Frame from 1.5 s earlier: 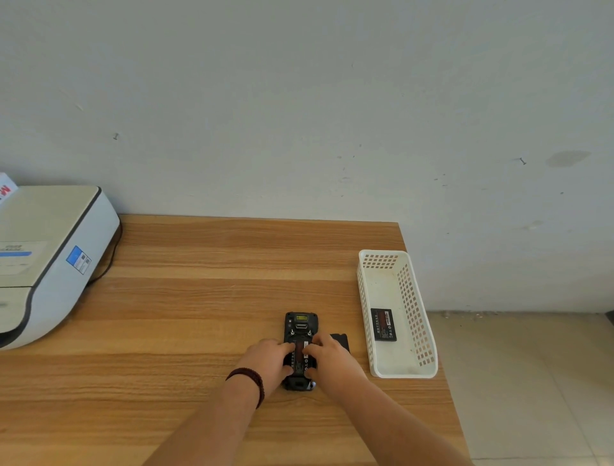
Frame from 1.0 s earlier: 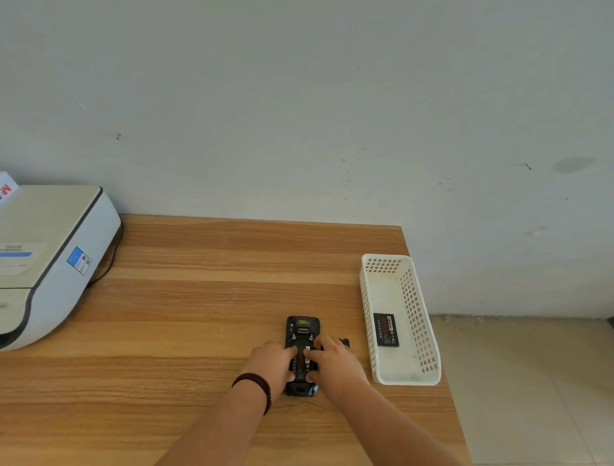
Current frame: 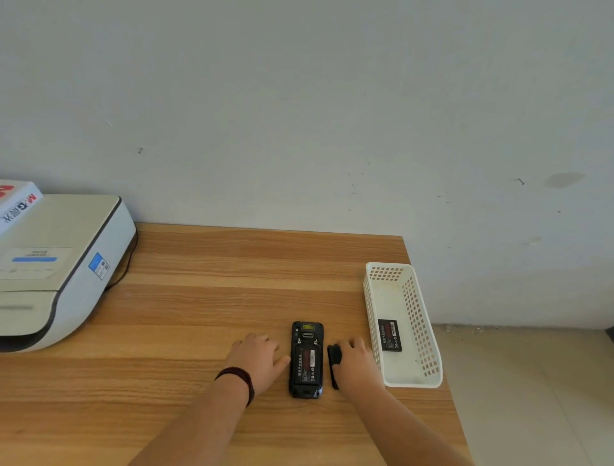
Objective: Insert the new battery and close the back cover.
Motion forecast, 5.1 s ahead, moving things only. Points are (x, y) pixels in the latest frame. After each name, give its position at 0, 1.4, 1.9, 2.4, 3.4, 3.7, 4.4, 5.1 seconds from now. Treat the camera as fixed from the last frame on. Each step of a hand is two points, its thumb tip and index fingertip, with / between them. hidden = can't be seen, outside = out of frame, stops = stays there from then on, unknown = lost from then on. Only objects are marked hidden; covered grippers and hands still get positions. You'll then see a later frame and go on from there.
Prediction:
black back cover: (336, 365) (330, 355) (313, 362) (309, 362) (307, 367) stops
left hand: (289, 353)/(276, 346) (290, 360)/(283, 355) (291, 361)/(285, 356) (296, 359)/(289, 356) (297, 366)/(288, 367) (297, 366)/(292, 360) (303, 368)/(303, 354) (299, 360)/(300, 343)
right hand: (338, 362)/(337, 340) (332, 337)/(325, 329) (317, 343)/(309, 333) (309, 343)/(303, 331) (309, 352)/(305, 331) (310, 361)/(306, 339) (320, 363)/(315, 348) (317, 355)/(315, 346)

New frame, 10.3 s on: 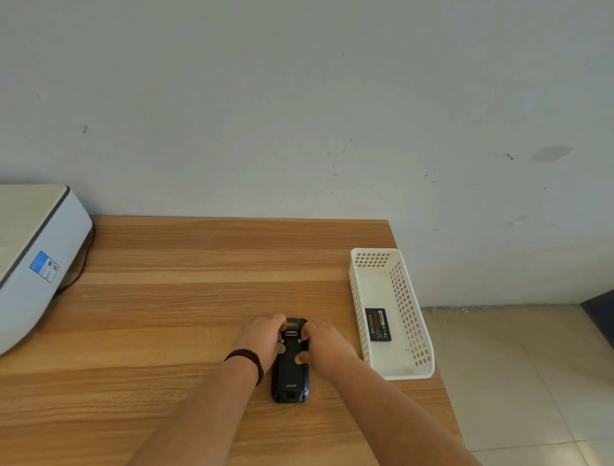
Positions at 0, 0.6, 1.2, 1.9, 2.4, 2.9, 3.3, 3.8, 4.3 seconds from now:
left hand: (282, 342)/(286, 328) (279, 342)/(284, 328) (285, 344)/(280, 337) (281, 344)/(269, 349) (283, 342)/(268, 350) (282, 352)/(264, 362) (282, 363)/(265, 369) (281, 374)/(265, 373) (281, 379)/(266, 378)
right hand: (298, 354)/(301, 332) (298, 353)/(302, 332) (297, 355)/(302, 333) (301, 345)/(310, 342) (296, 344)/(310, 345) (301, 355)/(315, 352) (300, 358)/(316, 360) (299, 367)/(316, 364) (299, 378)/(313, 367)

